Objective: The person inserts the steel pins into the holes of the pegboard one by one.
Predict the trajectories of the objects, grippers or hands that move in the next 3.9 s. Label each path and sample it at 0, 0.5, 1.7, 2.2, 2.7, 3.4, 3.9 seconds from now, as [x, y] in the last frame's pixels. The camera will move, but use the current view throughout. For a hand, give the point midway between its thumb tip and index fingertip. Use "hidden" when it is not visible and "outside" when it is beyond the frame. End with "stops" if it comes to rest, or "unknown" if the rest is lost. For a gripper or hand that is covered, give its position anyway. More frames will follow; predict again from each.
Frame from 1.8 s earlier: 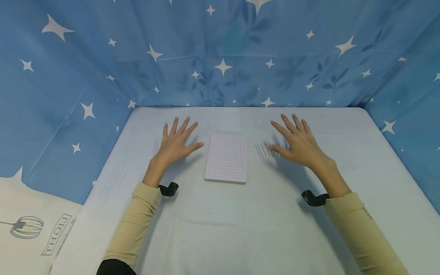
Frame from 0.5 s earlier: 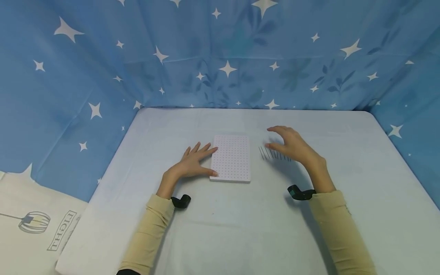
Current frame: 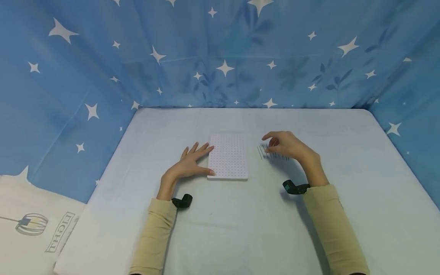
thin steel pin: [259, 152] [259, 152] [259, 152] [260, 152] [260, 148] [258, 145] [254, 142]
right hand: [268, 146] [266, 150] [262, 153] [263, 153] [263, 150] [262, 146] [258, 143]

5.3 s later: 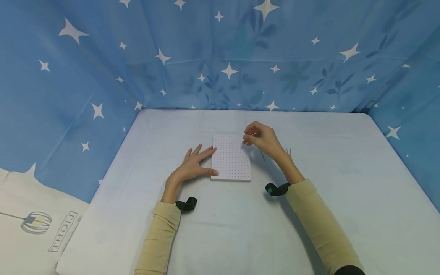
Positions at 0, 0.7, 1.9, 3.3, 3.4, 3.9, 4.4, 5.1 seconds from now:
right hand: [248, 135] [243, 137] [242, 140] [267, 145] [268, 145] [267, 148] [265, 152] [266, 154]

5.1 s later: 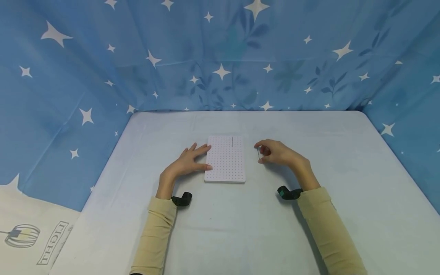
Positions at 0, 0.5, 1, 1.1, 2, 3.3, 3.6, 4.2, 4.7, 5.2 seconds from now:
thin steel pin: [258, 154] [259, 154] [259, 155] [259, 155] [259, 151] [255, 144] [254, 143] [242, 143] [237, 144] [234, 145]
right hand: [261, 155] [262, 156] [262, 156] [262, 157] [262, 152] [258, 143] [258, 141] [246, 142] [242, 141] [239, 143]

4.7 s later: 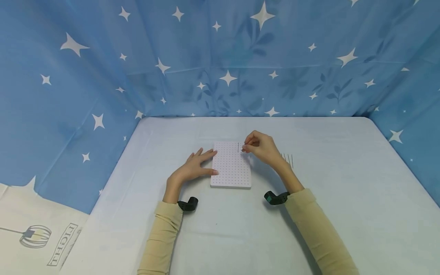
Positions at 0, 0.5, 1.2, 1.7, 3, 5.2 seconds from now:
right hand: [248, 146] [244, 148] [242, 151] [246, 148] [268, 154] [274, 160]

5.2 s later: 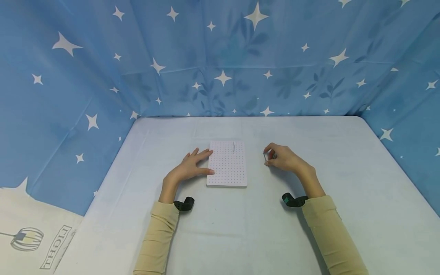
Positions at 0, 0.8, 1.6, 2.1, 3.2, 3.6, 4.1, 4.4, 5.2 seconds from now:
thin steel pin: [265, 157] [265, 154] [262, 150] [255, 151] [238, 152] [234, 151] stops
right hand: [269, 159] [269, 154] [265, 152] [260, 150] [242, 151] [239, 150] [238, 152] [240, 153] [261, 155]

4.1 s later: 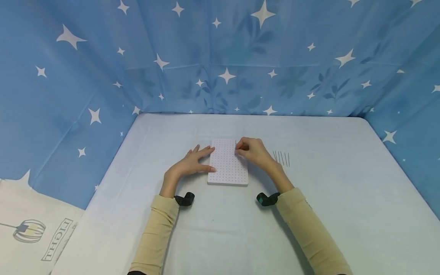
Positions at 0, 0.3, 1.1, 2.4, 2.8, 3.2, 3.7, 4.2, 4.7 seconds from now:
thin steel pin: [268, 161] [268, 161] [268, 161] [268, 161] [267, 158] [268, 158] [271, 157] [267, 154] [260, 153]
right hand: [240, 151] [242, 152] [263, 154] [271, 159] [271, 159] [271, 159] [276, 155] [271, 154] [262, 153]

